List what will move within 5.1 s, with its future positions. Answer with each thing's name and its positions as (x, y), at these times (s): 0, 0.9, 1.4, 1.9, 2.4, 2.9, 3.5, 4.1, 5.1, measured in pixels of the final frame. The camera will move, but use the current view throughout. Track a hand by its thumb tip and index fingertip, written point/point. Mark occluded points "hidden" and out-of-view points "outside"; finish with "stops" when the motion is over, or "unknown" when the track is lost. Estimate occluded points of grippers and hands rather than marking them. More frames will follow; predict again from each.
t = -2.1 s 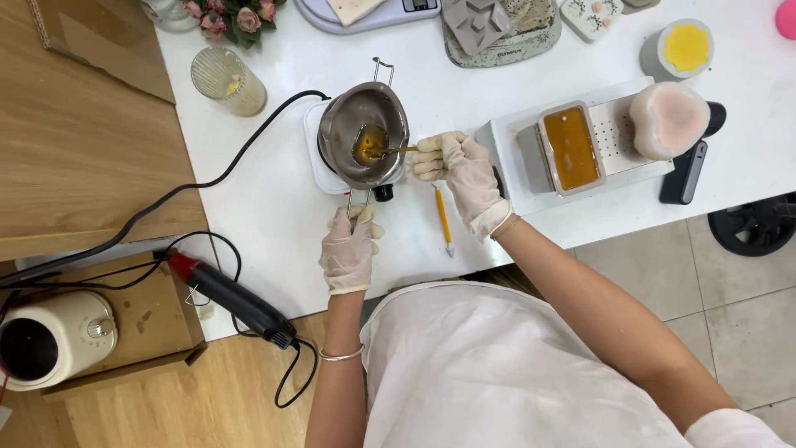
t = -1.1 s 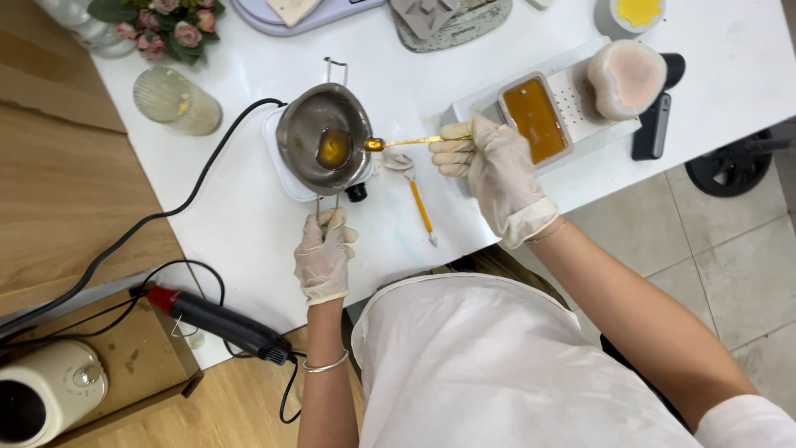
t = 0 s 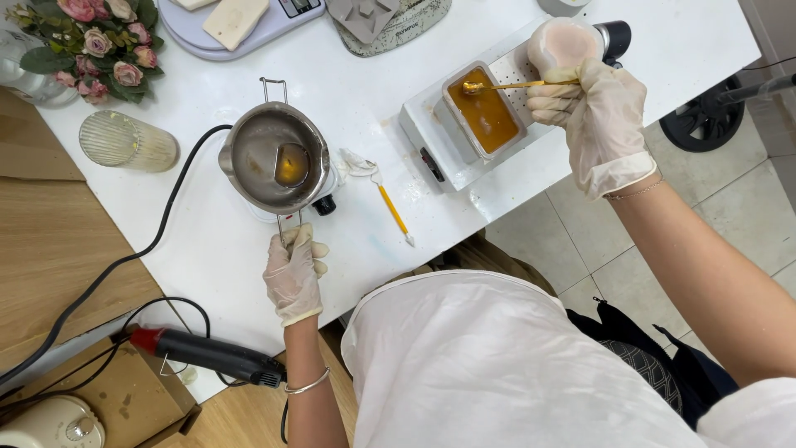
long gold spoon: (519, 85) (517, 74) (526, 65) (515, 71) (525, 67) (528, 65) (365, 141) (324, 161) (467, 98)
right hand: (582, 69)/(552, 74) (590, 32)/(551, 57) (605, 23)/(579, 54) (595, 21)/(557, 56) (607, 17)/(573, 57) (618, 25)/(587, 52) (421, 124)/(398, 136) (360, 128)/(345, 152) (534, 75)/(501, 86)

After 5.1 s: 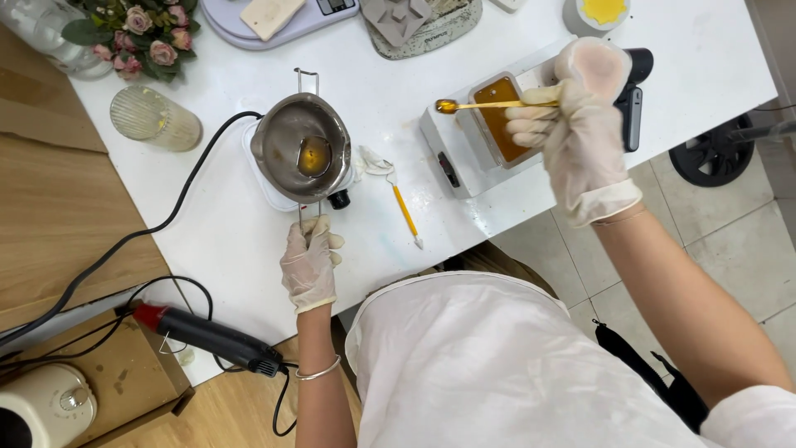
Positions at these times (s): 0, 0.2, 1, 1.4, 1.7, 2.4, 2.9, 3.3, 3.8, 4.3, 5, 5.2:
long gold spoon: (498, 105) (537, 99) (533, 96) (533, 94) (537, 91) (541, 89) (545, 88) (553, 86) (555, 88) (423, 128) (356, 156) (351, 158)
right hand: (566, 87)/(532, 96) (614, 82)/(574, 91) (606, 71)/(565, 88) (606, 68)/(564, 86) (618, 58)/(572, 85) (620, 60)/(592, 79) (630, 58)/(601, 77) (641, 56)/(604, 81) (652, 55)/(606, 83) (502, 103)/(465, 126) (395, 130)/(377, 147) (398, 131)/(375, 148)

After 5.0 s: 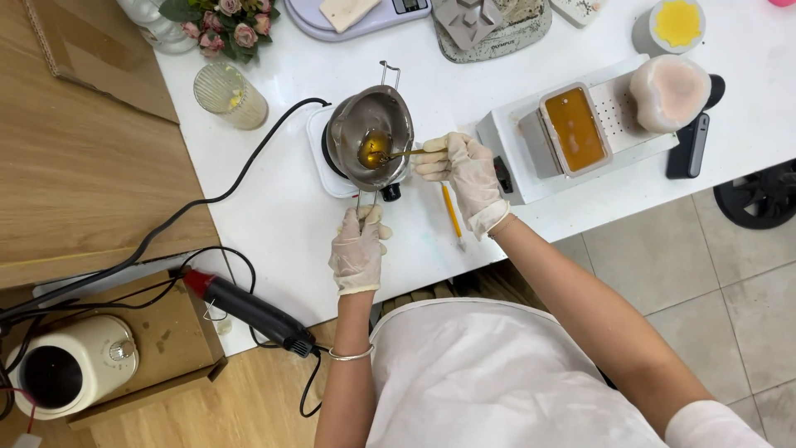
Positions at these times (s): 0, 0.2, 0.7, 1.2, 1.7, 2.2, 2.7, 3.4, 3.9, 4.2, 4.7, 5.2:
steel melting pot: (371, 138) (370, 136) (368, 134) (368, 139) (369, 138) (371, 140) (372, 138) (370, 139) (369, 139) (372, 140) (381, 136) (387, 138)
long gold spoon: (410, 153) (406, 154) (470, 133) (606, 122) (615, 129) (611, 132) (624, 146) (638, 158) (633, 157) (642, 162) (639, 159) (431, 154)
right hand: (453, 131)/(432, 147) (455, 132)/(429, 147) (529, 120)/(497, 129) (696, 118)/(649, 126) (696, 125)/(652, 132) (690, 127)/(647, 133) (706, 141)/(660, 150) (728, 149)/(675, 163) (719, 147)/(664, 161) (730, 157)/(678, 169) (734, 181)/(676, 186) (475, 141)/(449, 154)

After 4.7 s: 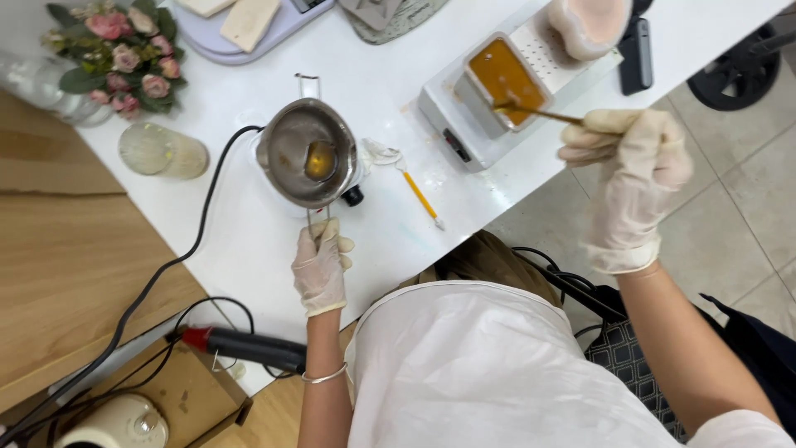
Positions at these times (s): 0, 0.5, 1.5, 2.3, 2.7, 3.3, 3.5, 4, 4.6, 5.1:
long gold spoon: (551, 116) (357, 160) (390, 133) (599, 96) (605, 87) (590, 66) (583, 60) (581, 48) (354, 169) (361, 165)
right hand: (645, 118)/(597, 134) (395, 135)/(378, 154) (447, 106)/(422, 123) (692, 75)/(642, 93) (701, 64)/(646, 87) (680, 38)/(628, 65) (673, 32)/(620, 57) (664, 28)/(616, 54) (394, 151)/(376, 164) (403, 144)/(385, 159)

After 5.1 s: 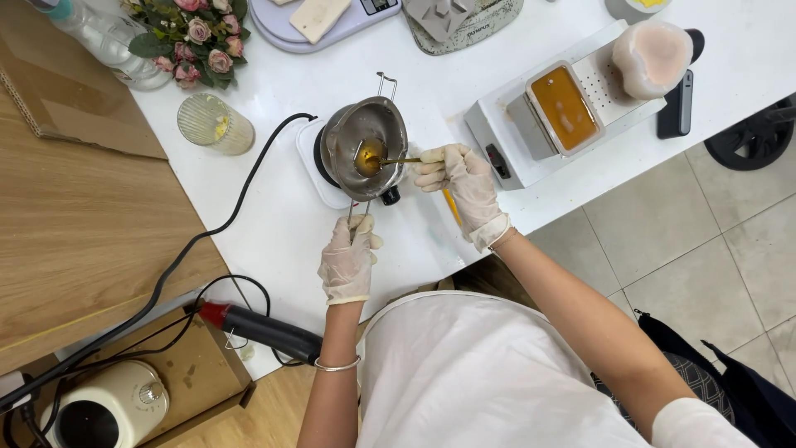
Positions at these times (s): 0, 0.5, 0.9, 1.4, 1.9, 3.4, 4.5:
long gold spoon: (405, 161) (404, 153) (413, 152) (514, 132) (638, 134) (653, 133) (438, 142)
right hand: (452, 145)/(429, 158) (451, 138)/(428, 151) (464, 135)/(440, 147) (581, 126)/(553, 131) (727, 132)/(681, 140) (759, 115)/(698, 137) (505, 118)/(473, 136)

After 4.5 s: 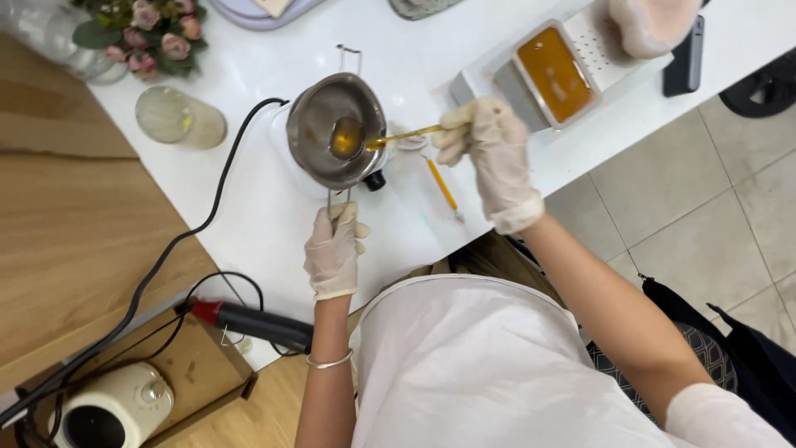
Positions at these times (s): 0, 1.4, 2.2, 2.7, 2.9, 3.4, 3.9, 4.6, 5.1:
long gold spoon: (417, 132) (469, 112) (635, 117) (644, 110) (651, 105) (650, 95) (648, 74) (367, 151) (362, 147)
left hand: (353, 206)/(353, 212) (347, 213)/(350, 216) (350, 214)/(350, 217) (351, 213)/(351, 218) (351, 212)/(351, 218) (351, 213)/(351, 219) (348, 214)/(347, 219) (342, 214)/(345, 215) (333, 216)/(336, 217)
right hand: (484, 102)/(453, 123) (544, 74)/(511, 98) (734, 95)/(685, 111) (751, 82)/(698, 104) (762, 75)/(707, 98) (765, 63)/(702, 95) (775, 53)/(703, 79) (414, 129)/(393, 146) (408, 128)/(390, 142)

